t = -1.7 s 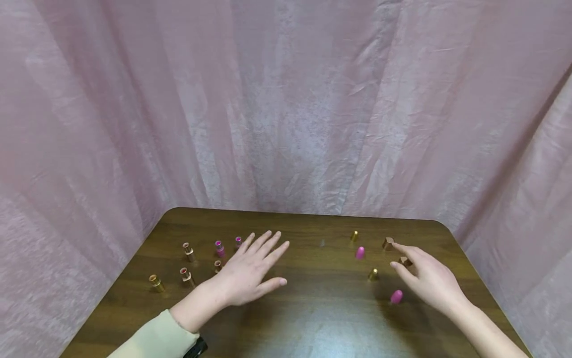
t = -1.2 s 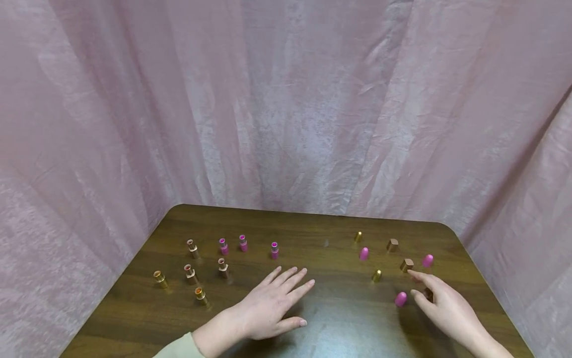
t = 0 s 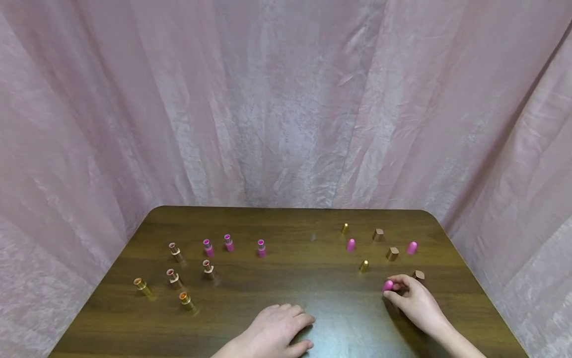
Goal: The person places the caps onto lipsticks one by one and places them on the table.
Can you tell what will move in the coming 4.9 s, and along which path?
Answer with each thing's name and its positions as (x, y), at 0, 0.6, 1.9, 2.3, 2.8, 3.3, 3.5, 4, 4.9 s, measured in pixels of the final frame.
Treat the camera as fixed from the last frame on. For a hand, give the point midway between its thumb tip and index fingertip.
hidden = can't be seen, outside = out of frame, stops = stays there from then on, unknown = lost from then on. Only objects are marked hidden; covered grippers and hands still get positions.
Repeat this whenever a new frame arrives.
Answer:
pink lipstick cap: (388, 285) (386, 275) (384, 270) (379, 261) (358, 244) (335, 241) (328, 243) (317, 244) (305, 245)
pink lipstick tube: (261, 248) (261, 248) (262, 248) (270, 249) (278, 247) (285, 245) stops
left hand: (310, 330) (294, 302) (259, 249) (266, 253) (275, 249) (278, 247) (278, 246) (280, 247) (283, 248)
right hand: (382, 285) (380, 273) (376, 267) (371, 259) (351, 242) (327, 241) (321, 243) (312, 245) (299, 246)

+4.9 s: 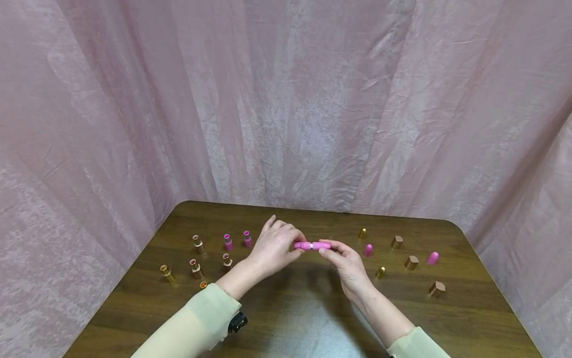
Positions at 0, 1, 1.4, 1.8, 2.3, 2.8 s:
pink lipstick cap: (322, 246) (319, 247) (319, 245) (323, 240) (330, 234) (332, 234)
pink lipstick tube: (304, 246) (304, 247) (308, 249) (318, 246) (328, 241) (330, 241)
left hand: (300, 247) (303, 249) (306, 250) (317, 247) (325, 240) (328, 240)
right hand: (316, 246) (314, 247) (318, 245) (357, 242) (379, 256) (384, 259)

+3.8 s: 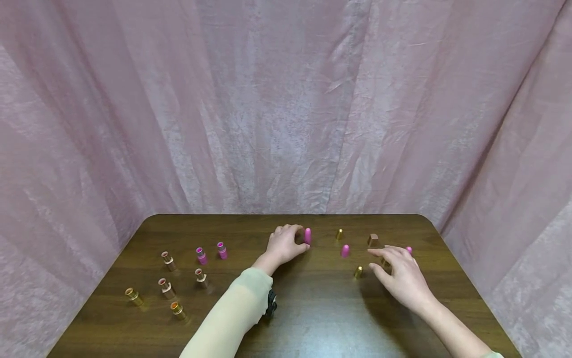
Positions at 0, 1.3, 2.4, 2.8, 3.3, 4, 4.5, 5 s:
left hand: (303, 236) (304, 259) (303, 304) (303, 304) unknown
right hand: (367, 258) (381, 258) (354, 271) (352, 275) (353, 276) (352, 272) (349, 269) (345, 269)

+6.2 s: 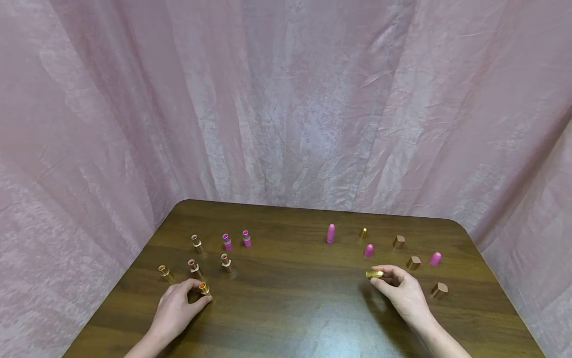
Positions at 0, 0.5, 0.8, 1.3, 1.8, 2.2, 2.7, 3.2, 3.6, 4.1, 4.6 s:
gold lipstick cap: (374, 274) (375, 269) (376, 267) (370, 266) (361, 264) (351, 262) (346, 262) (340, 263) (338, 263) stops
gold lipstick tube: (205, 289) (231, 281) (253, 269) (287, 257) (302, 256) (309, 255) (317, 258) (321, 262) (322, 263) (322, 263) (325, 270)
left hand: (206, 291) (227, 285) (248, 273) (280, 259) (294, 256) (302, 255) (308, 257) (315, 262) (317, 262) (318, 263) (321, 270)
right hand: (368, 272) (369, 267) (369, 265) (365, 263) (356, 262) (346, 260) (341, 260) (337, 262) (336, 262) stops

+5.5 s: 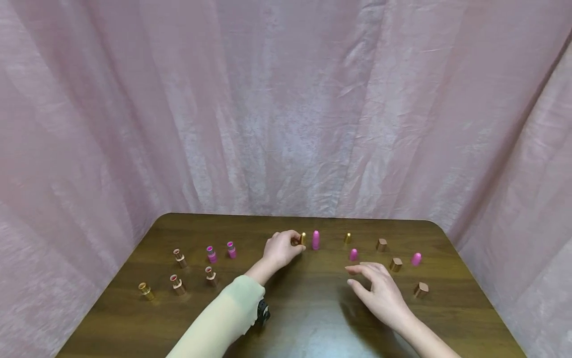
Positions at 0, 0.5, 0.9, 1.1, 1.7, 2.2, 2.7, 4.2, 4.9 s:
pink lipstick cap: (353, 255) (353, 255) (353, 255) (353, 255) (353, 255) (353, 255) (354, 255) (343, 263) (325, 271)
left hand: (301, 244) (302, 242) (301, 240) (297, 234) (291, 240) (297, 265) (298, 301) (249, 281) (209, 244)
right hand: (344, 274) (351, 278) (352, 278) (354, 274) (360, 257) (354, 251) (349, 256) (339, 262) (319, 271)

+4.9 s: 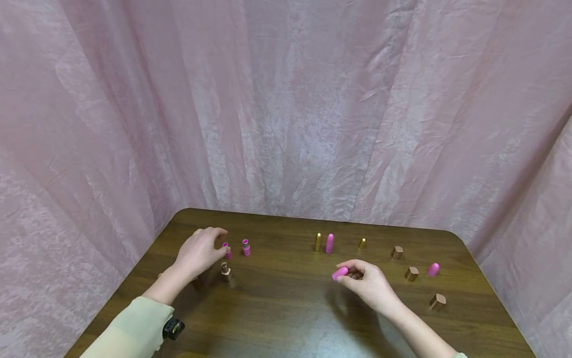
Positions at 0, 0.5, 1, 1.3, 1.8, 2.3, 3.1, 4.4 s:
pink lipstick cap: (341, 273) (333, 280) (336, 282) (340, 282) (351, 283) (353, 285) (354, 288) (363, 272)
pink lipstick tube: (227, 251) (227, 249) (229, 248) (233, 242) (274, 274) (281, 292) (280, 292) (307, 270)
left hand: (225, 240) (225, 251) (225, 252) (230, 243) (269, 273) (276, 291) (278, 293) (304, 271)
right hand: (334, 273) (326, 280) (330, 282) (333, 281) (344, 282) (345, 284) (347, 286) (357, 271)

